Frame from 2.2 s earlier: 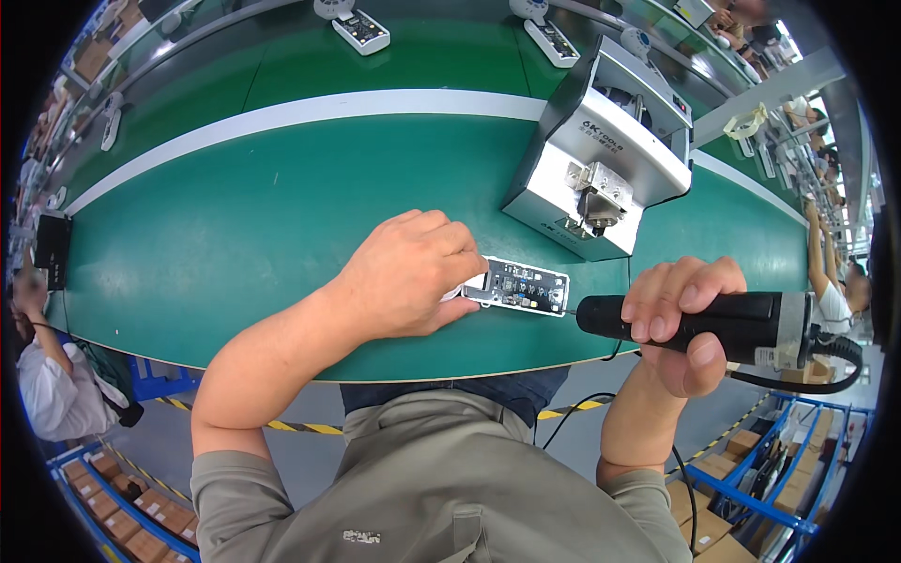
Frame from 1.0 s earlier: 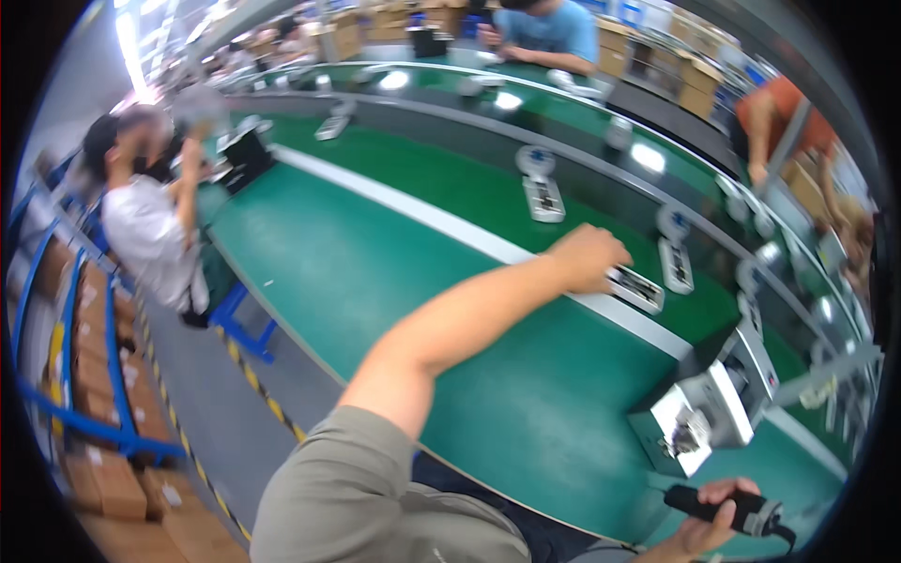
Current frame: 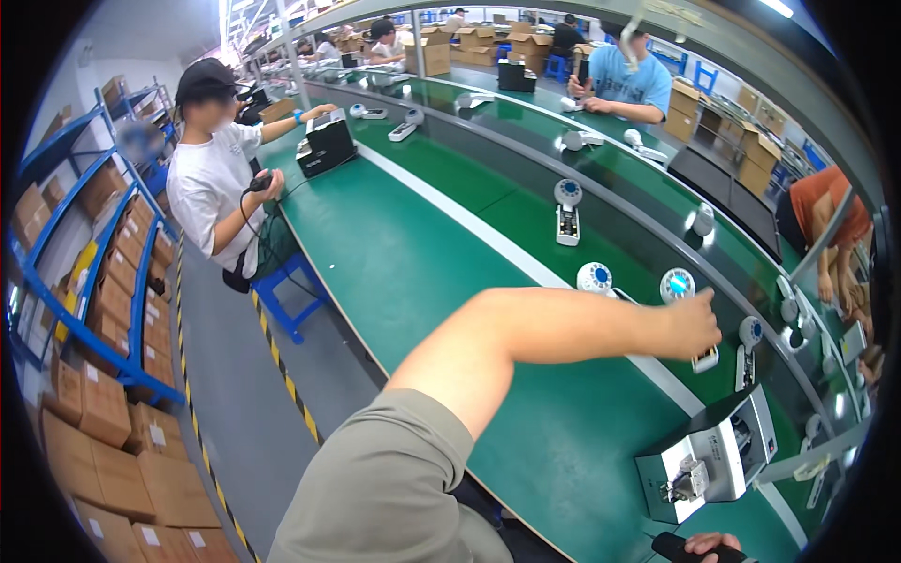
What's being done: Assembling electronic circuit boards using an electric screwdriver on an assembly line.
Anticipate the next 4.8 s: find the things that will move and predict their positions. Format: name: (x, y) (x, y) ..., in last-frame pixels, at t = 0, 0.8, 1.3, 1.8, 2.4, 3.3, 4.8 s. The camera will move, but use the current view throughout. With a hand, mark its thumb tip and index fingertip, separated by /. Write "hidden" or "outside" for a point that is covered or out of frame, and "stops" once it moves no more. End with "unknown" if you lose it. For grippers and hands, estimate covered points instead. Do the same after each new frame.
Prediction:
black electric screwdriver: (693, 553) outside (756, 529) (738, 526) (732, 503) (765, 520) (737, 525)
white handheld fan with exposed circuit board: (691, 320) (599, 515) (607, 510) (619, 510) (632, 507) (649, 510) (640, 506)
left hand: (697, 340)/(698, 334) (587, 509)/(599, 501) (593, 511)/(611, 500) (604, 510)/(625, 499) (619, 507)/(638, 496) (636, 509)/(652, 500) (634, 502)/(651, 492)
right hand: (710, 558)/(721, 538) outside/(748, 549) (763, 532)/(776, 508) (741, 535)/(756, 499) (724, 510)/(733, 482) (773, 533)/(784, 507) (739, 532)/(748, 510)

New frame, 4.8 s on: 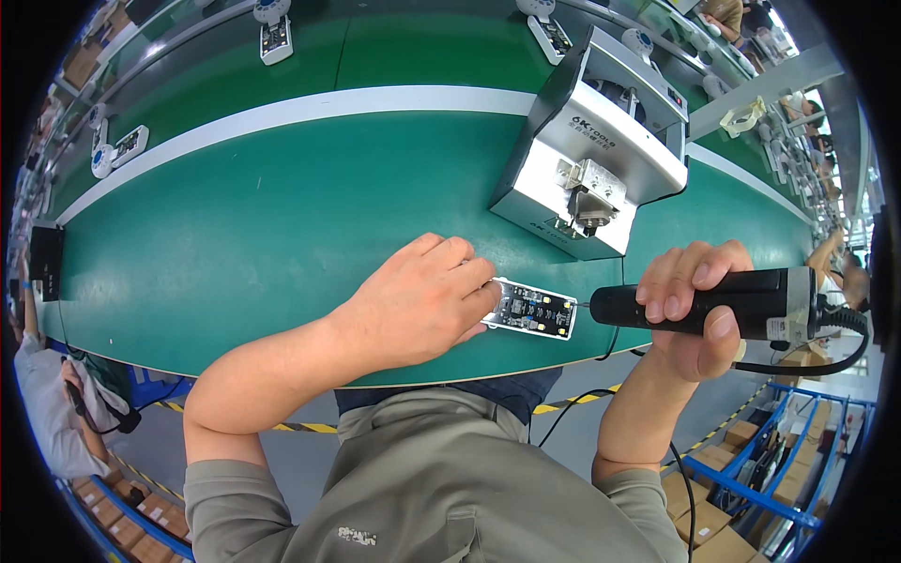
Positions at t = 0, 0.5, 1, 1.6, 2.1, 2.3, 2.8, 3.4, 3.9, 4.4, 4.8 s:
black electric screwdriver: (704, 305) (732, 291) (711, 246) (633, 311) (620, 314) (619, 308) (701, 233) (698, 301) (695, 347) (691, 358) (732, 333)
white handheld fan with exposed circuit board: (500, 303) (486, 299) (469, 299) (459, 292) (462, 277) (453, 283) (477, 277) (481, 278) (483, 298) stops
left hand: (475, 318)/(487, 289) (473, 315)/(488, 284) (470, 311)/(484, 282) (466, 312)/(477, 285) (478, 302)/(474, 284) (471, 309)/(475, 287) (481, 299)/(486, 275) (480, 303)/(485, 279) (471, 319)/(481, 288) stops
right hand: (718, 322)/(709, 265) (774, 311)/(762, 247) (749, 264)/(731, 191) (656, 352)/(633, 270) (609, 370)/(607, 300) (629, 359)/(616, 283) (728, 251)/(718, 186) (730, 319)/(718, 251) (711, 368)/(704, 305) (694, 390)/(693, 329) (754, 351)/(757, 290)

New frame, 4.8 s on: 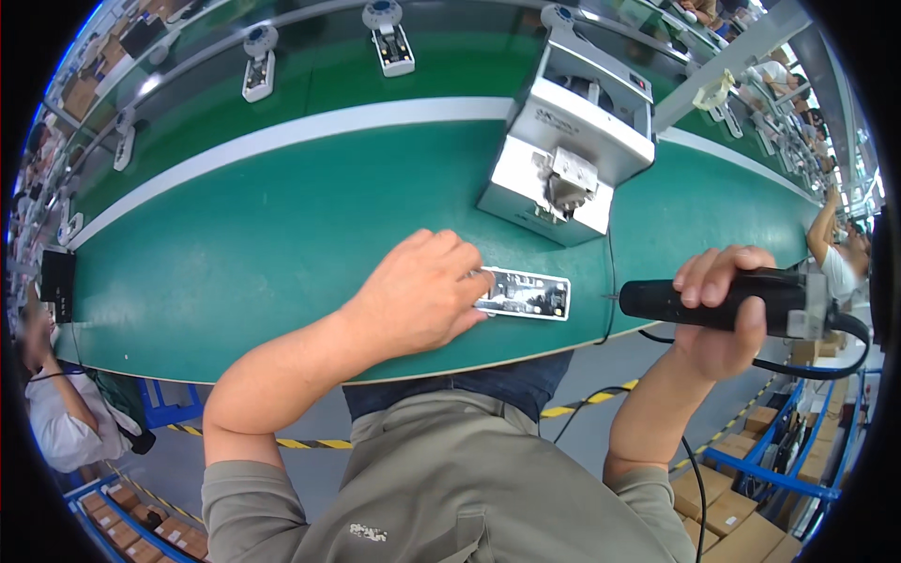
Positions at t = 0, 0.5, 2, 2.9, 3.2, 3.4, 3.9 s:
black electric screwdriver: (724, 301) (683, 271) hidden (683, 273) (737, 278) (748, 269) (687, 184)
white handheld fan with exposed circuit board: (490, 290) (375, 213) (143, 146) stops
white handheld fan with exposed circuit board: (390, 39) (390, 39) (371, 33) (534, 275) (492, 288) (497, 291) (509, 276)
left hand: (479, 314)/(488, 284) (378, 246)/(393, 205) (367, 43)/(365, 26) (517, 300)/(522, 269) (475, 307)/(480, 287) (478, 307)/(487, 282) (492, 289)/(493, 270)
right hand: (747, 316)/(744, 259) (688, 267)/(683, 232) (710, 249)/(697, 220) (701, 269)/(688, 241) (770, 296)/(758, 212) (772, 287)/(767, 214) (684, 171)/(675, 122)

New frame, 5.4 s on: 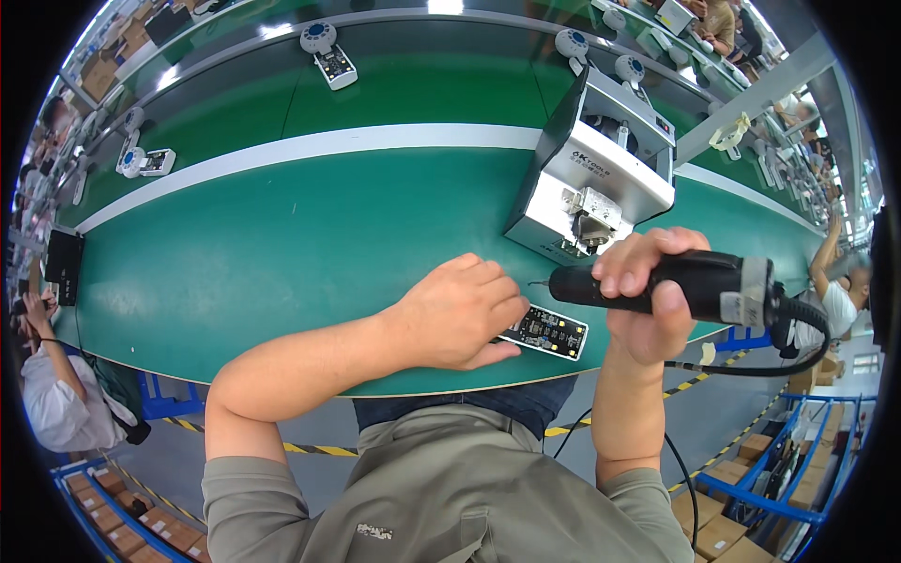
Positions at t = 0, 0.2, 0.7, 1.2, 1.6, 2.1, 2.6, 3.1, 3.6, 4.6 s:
black electric screwdriver: (662, 287) (691, 322) (699, 337) (695, 327) (691, 318) (662, 278) (655, 293) (659, 310) (649, 315) (640, 310)
white handheld fan with exposed circuit board: (518, 322) (517, 315) (542, 308) (548, 304) (527, 306) (526, 300) (522, 304) (530, 305) (530, 304) (531, 293)
left hand: (504, 336)/(514, 308) (523, 320)/(528, 288) (538, 305)/(536, 298) (541, 304)/(545, 296) (532, 311)/(538, 289) (510, 315)/(519, 291) (514, 316)/(519, 291) (521, 310)/(530, 292) (518, 304)/(522, 297) (521, 298)/(524, 290)
right hand: (669, 292)/(666, 231) (705, 344)/(717, 272) (708, 369)/(721, 305) unknown

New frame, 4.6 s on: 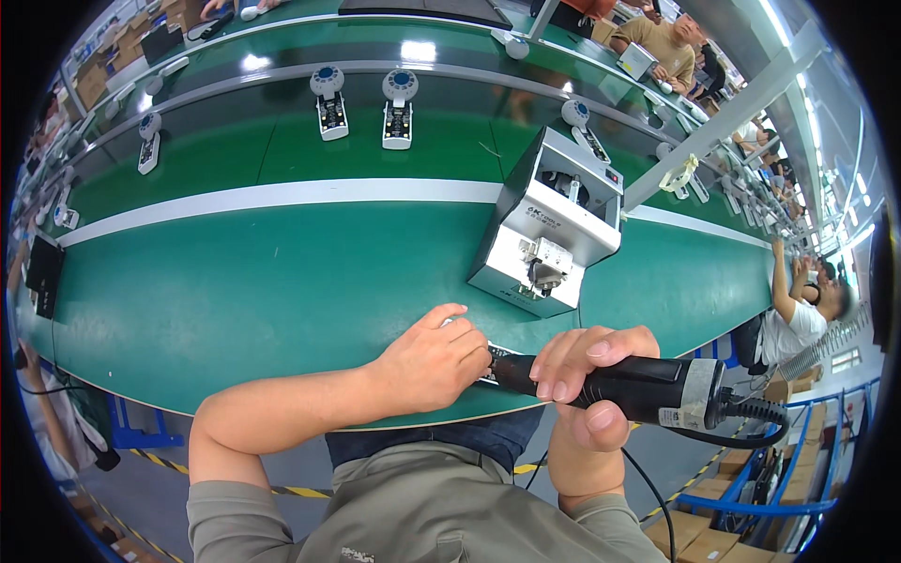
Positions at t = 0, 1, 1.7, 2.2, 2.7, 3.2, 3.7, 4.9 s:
black electric screwdriver: (612, 384) (601, 338) (575, 326) (663, 315) (637, 295) (641, 341) (637, 329) (663, 298)
white handheld fan with exposed circuit board: (487, 360) (480, 359) (480, 359) (476, 357) (477, 356) (478, 355) (477, 352) (470, 336)
right hand: (587, 418)/(603, 356) (615, 345)/(604, 291) (558, 335)/(560, 298) (687, 304)/(688, 253) (658, 285)/(646, 236) (654, 345)/(645, 297) (629, 329)/(631, 298) (681, 291)/(672, 256)

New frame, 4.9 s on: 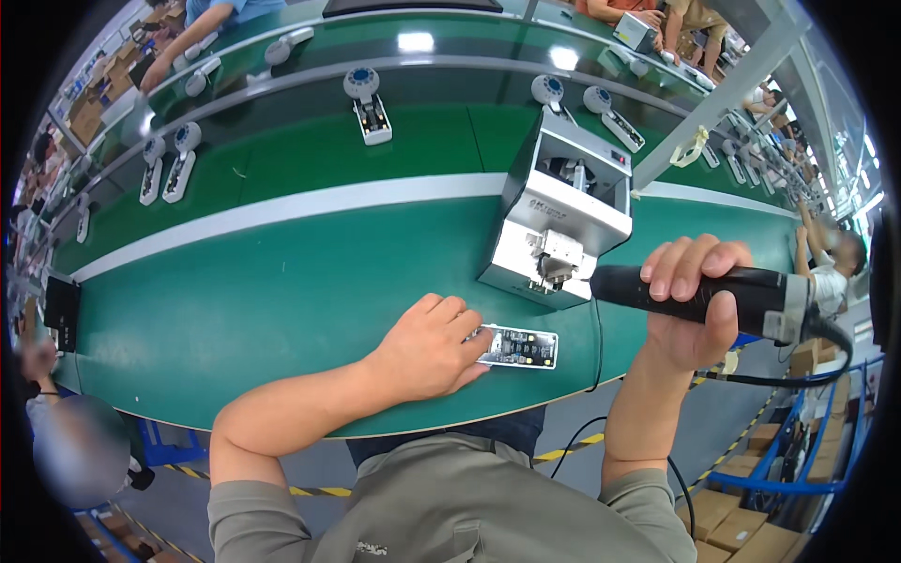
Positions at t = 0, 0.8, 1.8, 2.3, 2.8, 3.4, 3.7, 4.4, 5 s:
black electric screwdriver: (700, 296) (610, 312) (670, 268) (642, 253) (650, 303) (652, 307) (641, 302) (661, 304) hidden
white handheld fan with exposed circuit board: (487, 343) (495, 333) (504, 327) (503, 330) (505, 326) (505, 326) (499, 323) (462, 295) (293, 152)
left hand: (478, 357)/(486, 328) (477, 354)/(486, 325) (488, 342)/(490, 319) (485, 343)/(494, 317) (484, 337)/(495, 312) (486, 337)/(495, 311) (486, 334)/(490, 308) (441, 300)/(436, 276) (236, 125)/(216, 127)
right hand: (721, 287)/(706, 245) (628, 338)/(603, 279) (717, 269)/(700, 217) (671, 254)/(649, 205) (674, 314)/(656, 266) (676, 323)/(663, 274) (665, 313)/(654, 274) (680, 301)/(673, 274) (671, 288)/(661, 265)

